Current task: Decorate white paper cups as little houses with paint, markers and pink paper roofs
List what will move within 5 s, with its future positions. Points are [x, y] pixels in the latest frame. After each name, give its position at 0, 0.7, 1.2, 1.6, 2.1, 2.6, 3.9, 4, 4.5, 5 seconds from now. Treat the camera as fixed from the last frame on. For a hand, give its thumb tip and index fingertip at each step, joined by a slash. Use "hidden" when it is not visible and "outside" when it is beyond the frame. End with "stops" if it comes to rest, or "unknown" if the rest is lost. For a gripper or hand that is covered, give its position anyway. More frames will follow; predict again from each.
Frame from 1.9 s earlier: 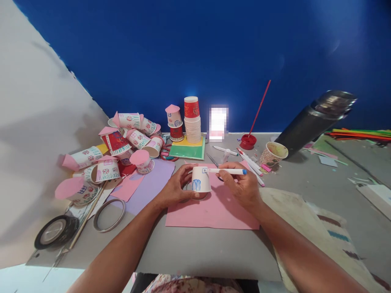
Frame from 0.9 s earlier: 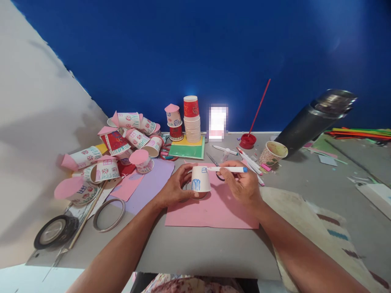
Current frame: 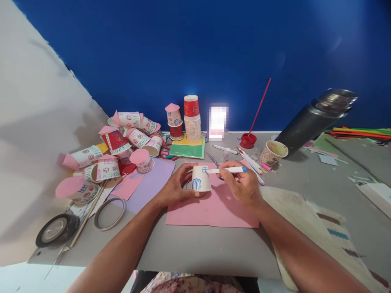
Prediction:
white paper cup with drawings: [201, 178] [198, 173] [214, 184] [214, 202] [197, 175] stops
white marker with blue end: [227, 170] [223, 175] [234, 166] [226, 177] [235, 174] [226, 183] stops
left hand: [202, 195]/[199, 166] [200, 188]/[193, 164] [196, 190]/[198, 167] [204, 219]/[215, 177] [200, 190]/[192, 163] [203, 190]/[192, 165] stops
right hand: [222, 169]/[220, 172] [210, 183]/[213, 176] [222, 169]/[224, 163] [213, 186]/[213, 179] [226, 173]/[224, 172] [217, 184]/[216, 184] [214, 186]/[213, 187] [214, 187]/[213, 187] [215, 184]/[215, 183] [215, 185]/[214, 187]

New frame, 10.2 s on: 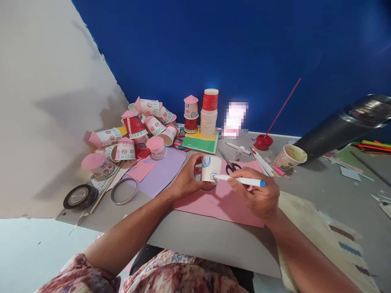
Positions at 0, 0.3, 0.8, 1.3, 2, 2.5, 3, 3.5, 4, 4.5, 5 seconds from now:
white paper cup with drawings: [211, 169] [211, 170] [211, 169] [211, 168] [211, 169] [211, 170] [211, 169] [211, 169] [206, 162] [204, 158] [218, 162]
white marker with blue end: [241, 180] [238, 181] [242, 179] [242, 178] [243, 179] [241, 179] [240, 180] [251, 169] [251, 158] [263, 138] [245, 158]
left hand: [216, 185]/[207, 158] [217, 185]/[207, 159] [216, 185]/[207, 159] [216, 184]/[206, 159] [216, 185]/[207, 159] [216, 187]/[207, 159] [216, 185]/[206, 158] [214, 184]/[205, 158] [208, 176]/[200, 152] [210, 174]/[198, 152] [224, 180]/[213, 152]
right hand: [230, 177]/[230, 180] [228, 178]/[228, 179] [231, 175]/[232, 179] [232, 174]/[232, 178] [232, 174]/[232, 178] [230, 175]/[231, 178] [230, 177]/[230, 181] [241, 169]/[237, 160] [246, 160]/[240, 153] [263, 125]/[251, 131] [226, 191]/[234, 150]

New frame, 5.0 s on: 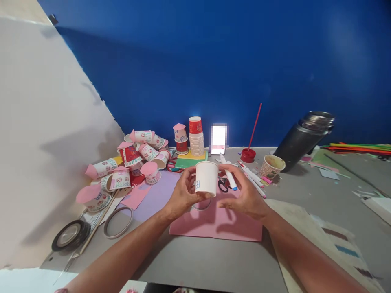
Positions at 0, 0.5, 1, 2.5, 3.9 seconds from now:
white paper cup with drawings: [206, 179] [213, 175] [208, 173] [202, 172] [194, 169]
white marker with blue end: [229, 173] [230, 171] [228, 174] [243, 152] [223, 166]
white marker with green end: [224, 163] [224, 163] [224, 163] [224, 163] [240, 163]
left hand: [213, 195]/[202, 170] [210, 194]/[199, 167] [205, 186]/[205, 179] [203, 185]/[193, 168] [194, 181]/[186, 165]
right hand: [216, 206]/[219, 167] [216, 191]/[226, 164] [211, 192]/[220, 170] [245, 164]/[238, 158] [233, 161]/[229, 145]

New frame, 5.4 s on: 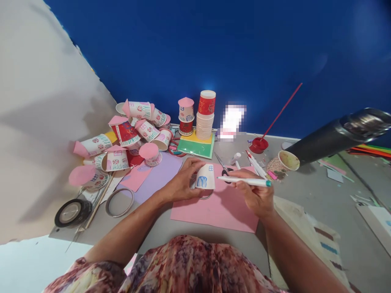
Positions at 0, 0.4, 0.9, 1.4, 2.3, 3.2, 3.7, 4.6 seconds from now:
white marker with green end: [246, 181] [234, 189] [231, 191] [232, 190] [239, 187] [246, 181] [251, 177] [238, 174]
left hand: [207, 193]/[212, 165] [203, 192]/[210, 164] [209, 195]/[211, 165] [210, 196]/[211, 166] [207, 194]/[209, 166] [208, 192]/[204, 165] [206, 192]/[203, 166] [207, 193]/[206, 164]
right hand: [235, 180]/[227, 176] [223, 187]/[219, 189] [222, 189]/[219, 191] [221, 188]/[219, 190] [228, 185]/[225, 189] [235, 180]/[231, 184] [240, 175]/[235, 180] [220, 192]/[225, 163]

